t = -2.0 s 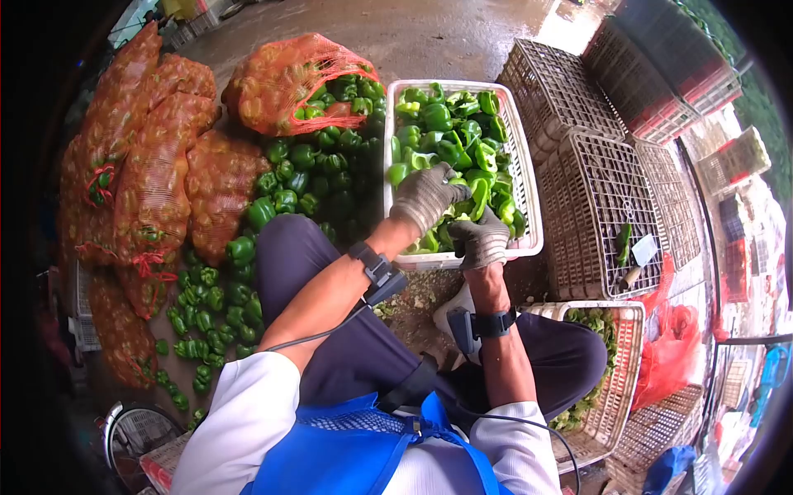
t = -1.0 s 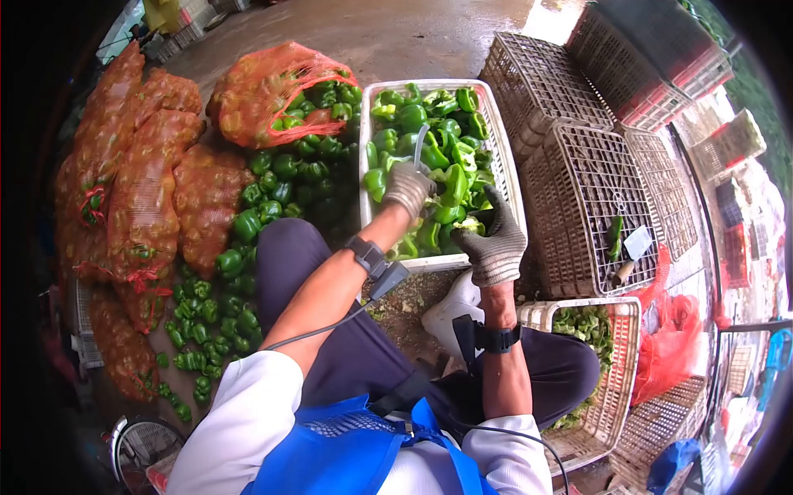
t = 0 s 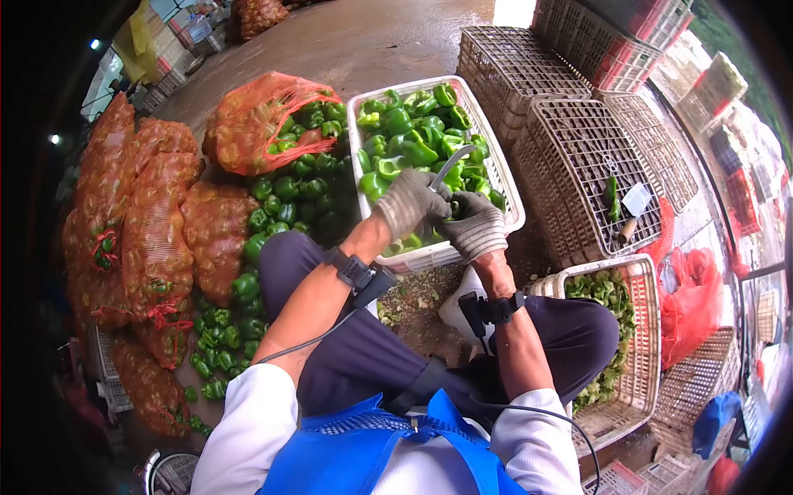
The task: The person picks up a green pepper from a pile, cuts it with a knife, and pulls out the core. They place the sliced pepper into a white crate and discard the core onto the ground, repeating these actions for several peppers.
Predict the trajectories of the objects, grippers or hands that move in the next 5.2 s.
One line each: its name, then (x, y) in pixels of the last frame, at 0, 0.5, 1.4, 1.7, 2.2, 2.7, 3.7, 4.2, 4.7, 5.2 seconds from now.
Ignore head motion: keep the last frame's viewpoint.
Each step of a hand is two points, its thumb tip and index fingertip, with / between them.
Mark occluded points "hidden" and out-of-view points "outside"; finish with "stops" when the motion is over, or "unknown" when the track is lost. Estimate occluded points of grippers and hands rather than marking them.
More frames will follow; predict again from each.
curved knife with wooden handle: (440, 177) (444, 189) (324, 198) (304, 200) (305, 193) (307, 185) (456, 210) hidden hidden hidden
green bell pepper: hidden hidden hidden hidden hidden (313, 201) (477, 200) (473, 199) (471, 193) (469, 202)
left hand: (447, 209)/(446, 200) (438, 214)/(445, 197) (324, 129)/(321, 124) (315, 222)/(312, 221) (342, 242)/(342, 244) (320, 215)/(305, 189) (436, 229)/(433, 212) (450, 215)/(442, 211) (459, 213)/(457, 201) (453, 219)/(447, 210)
right hand: (433, 216)/(451, 205) (433, 239)/(433, 221) (653, 223)/(651, 215) (631, 224)/(631, 220) (590, 194)/(588, 195) (413, 206)/(415, 208) (496, 210)/(480, 196) (479, 218)/(481, 198) (489, 205)/(482, 180) (475, 207)/(477, 183)

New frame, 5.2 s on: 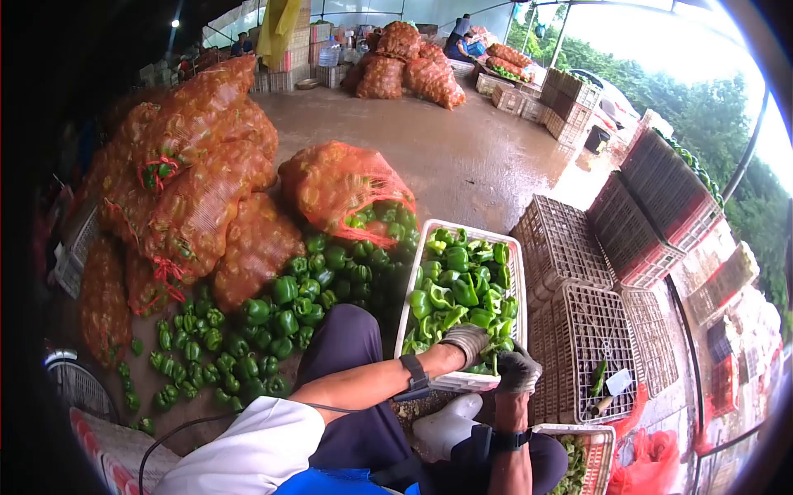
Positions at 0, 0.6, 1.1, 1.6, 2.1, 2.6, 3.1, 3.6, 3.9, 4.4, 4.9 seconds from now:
curved knife with wooden handle: hidden (472, 304) (498, 341) (516, 363) (495, 325) (472, 296) (474, 296) (482, 330) (472, 310) (454, 276) (458, 285)
green bell pepper: (498, 349) (514, 337) (502, 346) (503, 367) (499, 352) (487, 347) (481, 353) (488, 368) (490, 361) (468, 324) hidden
left hand: (479, 357)/(477, 348) (480, 331)/(478, 328) (489, 360)/(499, 331) (499, 359)/(508, 352) (505, 354)/(500, 344) (493, 318)/(484, 320) (493, 325)/(487, 318) (485, 341)/(482, 332) (481, 323)/(468, 314) (461, 302)/(449, 295) (470, 313)/(458, 310)
right hand: (503, 355)/(509, 338) (517, 352)/(520, 329) (502, 351)/(508, 329) (498, 359)/(510, 335) (479, 352)/(493, 332) (502, 344)/(493, 326) (487, 345)/(481, 336) (486, 361)/(484, 346) (502, 351)/(506, 339) (484, 341)/(496, 337) (485, 330)/(496, 319)

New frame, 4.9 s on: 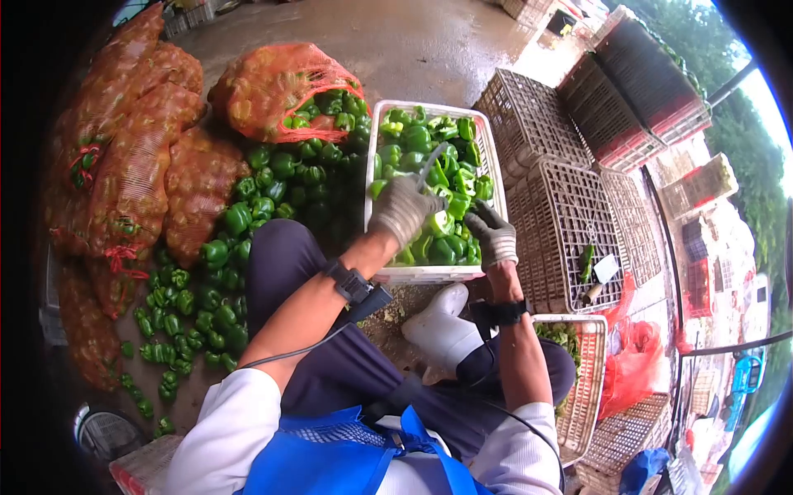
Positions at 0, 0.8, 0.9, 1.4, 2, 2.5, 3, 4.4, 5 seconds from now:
curved knife with wooden handle: (426, 170) (407, 163) (409, 167) (405, 186) (396, 192) (387, 191) (236, 147) (235, 260) (220, 183)
left hand: (445, 202)/(430, 200) (431, 206)/(422, 203) (432, 207)/(424, 204) (423, 222)/(416, 220) (415, 229)/(413, 218) (406, 219)/(405, 213) (271, 161)/(270, 158) (248, 265)/(248, 262) (230, 202)/(232, 186)
right hand: (465, 219)/(474, 204) (630, 348)/(643, 339) (631, 363)/(642, 356) unknown

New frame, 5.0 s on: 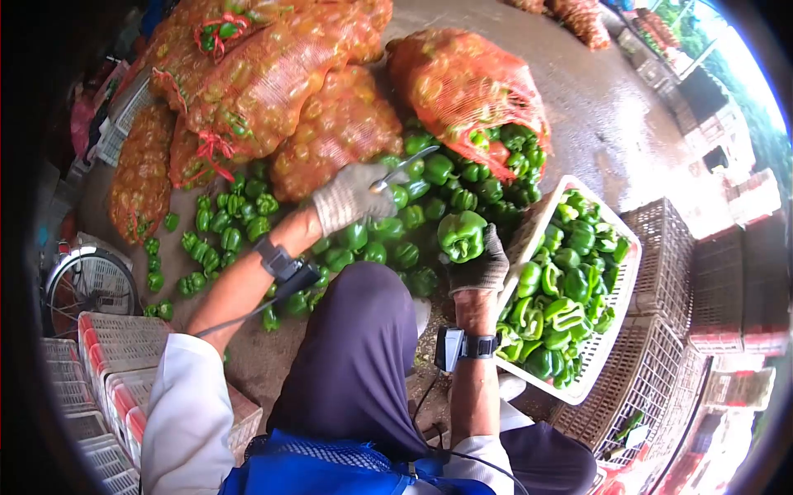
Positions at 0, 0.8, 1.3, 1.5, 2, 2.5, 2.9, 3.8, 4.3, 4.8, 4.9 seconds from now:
curved knife with wooden handle: (389, 176) (571, 342) hidden hidden hidden hidden (621, 332) (616, 344) (614, 335) (612, 327) (609, 325)
green bell pepper: (462, 235) (585, 326) (580, 311) (593, 328) (593, 356) (608, 356) (602, 357) (593, 360) (590, 341) (582, 348) (583, 349)
left hand: (392, 209)/(401, 186) (545, 342)/(543, 331) (552, 306)/(552, 290) (567, 308)/(568, 298) (572, 344)/(578, 335) (566, 333)/(559, 327) (619, 359)/(606, 355) (607, 368)/(598, 372) (590, 352)/(596, 338) stops
right hand: (495, 229)/(472, 220) (633, 345)/(617, 327) (631, 329)/(611, 305) (628, 353)/(616, 326) (609, 376)/(604, 363) (621, 380)/(619, 368) (623, 382)/(619, 359) (607, 366)/(605, 357) (597, 349)/(586, 350) (570, 362)/(571, 362) (570, 371)/(572, 366)

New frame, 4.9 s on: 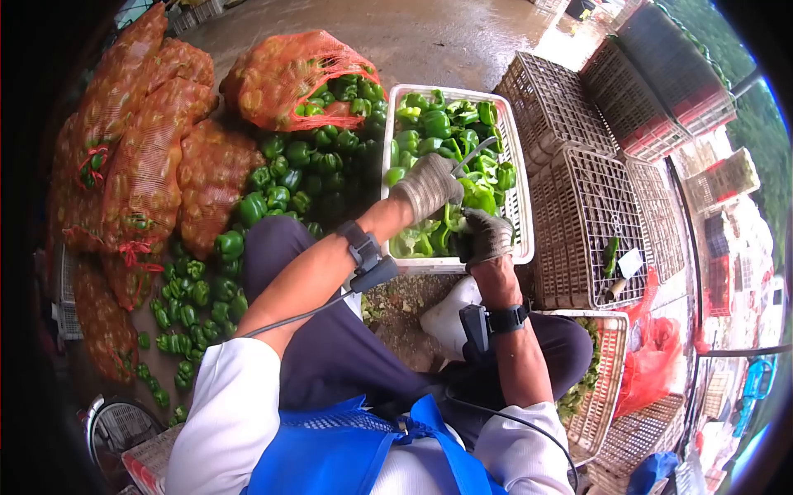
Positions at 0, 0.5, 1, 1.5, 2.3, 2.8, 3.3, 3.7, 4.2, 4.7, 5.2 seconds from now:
curved knife with wooden handle: (463, 162) (436, 138) (436, 135) (444, 108) (516, 182) (472, 173) (477, 191) (521, 236) (316, 194) (238, 184) (226, 201)
green bell pepper: (471, 202) (463, 176) (472, 166) (478, 179) hidden hidden hidden hidden hidden hidden hidden
left hand: (460, 195)/(460, 181) (449, 170)/(445, 162) (455, 159)/(451, 163) (459, 130)/(454, 128) (522, 218)/(517, 214) (476, 219)/(477, 195) (472, 213)/(481, 190) (489, 238)/(495, 222) (405, 130)/(399, 131) (250, 194)/(237, 194) (245, 203)/(243, 202)
right hand: (459, 223)/(459, 219) (464, 212)/(468, 180) (489, 221)/(506, 193) (570, 214)/(570, 207) (500, 226)/(534, 193) (480, 229)/(492, 200) (491, 217)/(486, 204) (498, 237)/(498, 233) (613, 234)/(606, 231) (607, 245)/(606, 242) (532, 204)/(531, 199)

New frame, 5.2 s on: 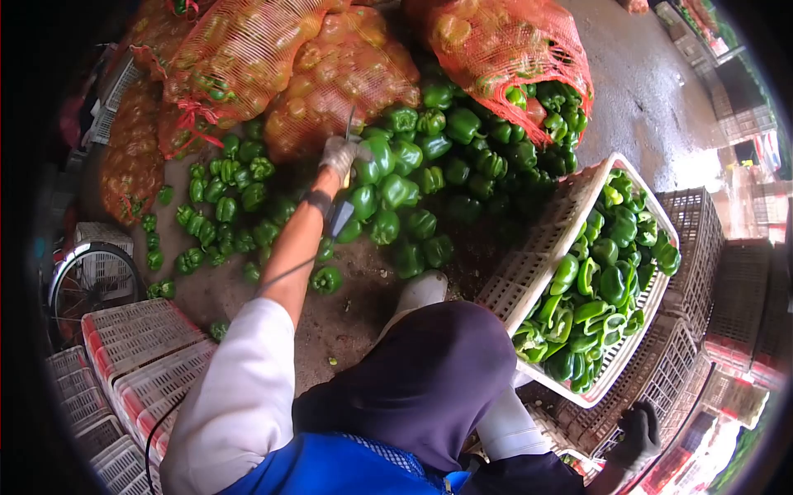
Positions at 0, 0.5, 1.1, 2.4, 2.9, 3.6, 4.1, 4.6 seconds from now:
curved knife with wooden handle: (348, 130) (607, 254) (625, 471) (591, 402) (577, 383) (592, 369) (599, 376) (634, 383)
large green bell pepper: (373, 158) (617, 339) (619, 473) (604, 403) (604, 406) (617, 402) (615, 411) (619, 412)
left hand: (373, 150)/(368, 144) (607, 342)/(632, 292) (599, 475)/(649, 462) (557, 416)/(554, 404) (569, 385)/(555, 380) (581, 372)/(574, 364) (560, 397)/(565, 388) (618, 411)/(613, 397)
right hand: (643, 414)/(645, 403) (596, 393)/(635, 329) (611, 492)/(632, 460) (591, 417)/(614, 403) (591, 415)/(611, 403) (611, 427)/(618, 406) (617, 438)/(625, 405) (597, 425)/(613, 401)

